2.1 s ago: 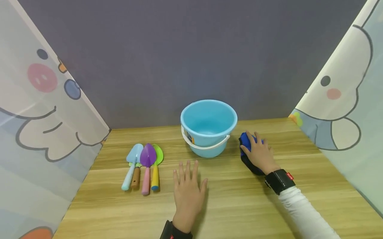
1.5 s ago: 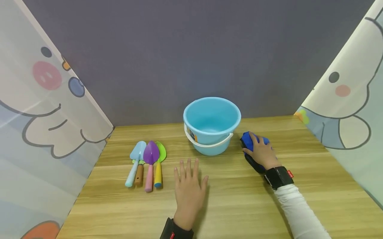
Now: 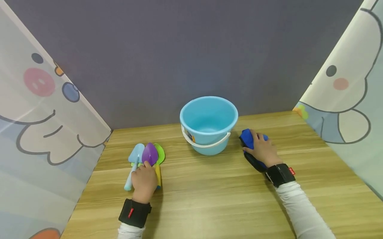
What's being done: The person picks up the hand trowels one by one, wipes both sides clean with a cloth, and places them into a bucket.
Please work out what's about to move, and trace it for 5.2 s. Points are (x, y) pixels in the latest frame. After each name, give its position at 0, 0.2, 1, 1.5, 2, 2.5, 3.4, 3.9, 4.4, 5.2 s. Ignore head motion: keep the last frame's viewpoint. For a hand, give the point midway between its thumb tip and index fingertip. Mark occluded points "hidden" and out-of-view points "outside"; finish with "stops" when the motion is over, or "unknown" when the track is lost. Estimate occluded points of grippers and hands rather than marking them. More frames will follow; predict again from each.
purple trowel with pink handle: (150, 165) (148, 164) (147, 163) (148, 155) (159, 140) (173, 128) (187, 124) (192, 125) stops
blue cloth with black trim: (254, 146) (254, 147) (253, 146) (253, 146) (253, 147) (253, 147) (248, 147) (248, 147) (255, 130) (221, 125)
left hand: (146, 172) (145, 176) (144, 172) (146, 165) (153, 152) (170, 143) (182, 139) (187, 141) stops
right hand: (250, 140) (249, 140) (249, 140) (249, 140) (249, 140) (247, 140) (245, 144) (247, 142) (256, 125) (218, 127)

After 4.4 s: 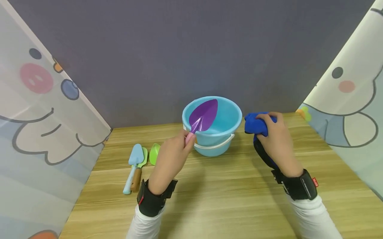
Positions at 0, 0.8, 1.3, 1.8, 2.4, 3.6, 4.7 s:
blue cloth with black trim: (260, 131) (228, 127) (205, 131) (206, 132) (207, 134) stops
right hand: (261, 127) (223, 128) (200, 137) (200, 136) (201, 133) (205, 142) (205, 138)

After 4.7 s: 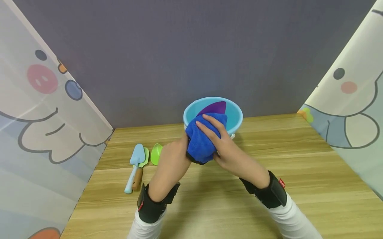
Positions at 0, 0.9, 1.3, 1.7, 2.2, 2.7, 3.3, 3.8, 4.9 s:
left hand: (189, 147) (187, 149) (186, 141) (184, 154) (186, 157) (187, 155) (184, 155) (184, 154) (192, 149)
right hand: (205, 139) (201, 141) (207, 139) (201, 142) (194, 149) (198, 148) (199, 146) (195, 148) (204, 142)

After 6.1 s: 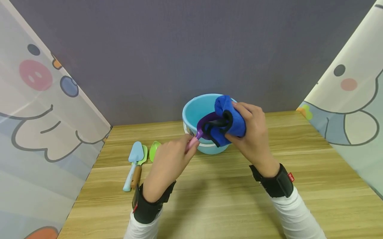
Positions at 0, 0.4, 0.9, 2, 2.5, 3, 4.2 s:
blue cloth with black trim: (226, 121) (235, 117) (223, 131) (206, 127) (207, 126) (208, 129) (213, 126)
left hand: (193, 147) (191, 144) (190, 144) (187, 152) (189, 152) (189, 153) (190, 148)
right hand: (231, 118) (241, 114) (230, 128) (194, 142) (199, 142) (200, 139) (208, 131)

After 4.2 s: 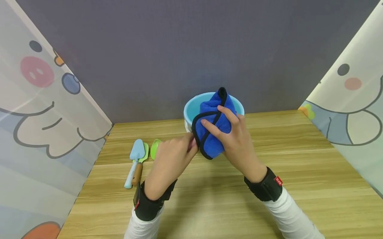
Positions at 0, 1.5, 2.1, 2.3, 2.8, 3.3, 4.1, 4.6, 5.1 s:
blue cloth with black trim: (214, 124) (230, 115) (234, 112) (237, 110) (246, 108) (245, 110) (211, 132) (208, 132) (208, 131)
right hand: (209, 129) (222, 118) (227, 114) (230, 112) (239, 107) (238, 111) (203, 141) (200, 141) (199, 140)

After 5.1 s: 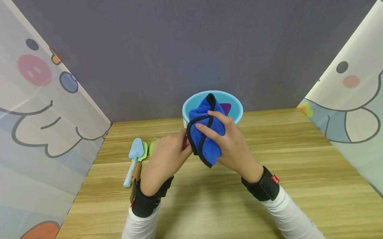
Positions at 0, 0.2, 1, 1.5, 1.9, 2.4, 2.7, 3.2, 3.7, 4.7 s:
blue cloth with black trim: (206, 130) (207, 129) (210, 127) (210, 126) (211, 126) (218, 122) (224, 118) (232, 114) (236, 112) (238, 110)
left hand: (187, 145) (187, 145) (190, 143) (190, 142) (191, 142) stops
right hand: (198, 138) (199, 137) (202, 135) (203, 134) (203, 133) (211, 126) (217, 122) (224, 117) (228, 114) (231, 113)

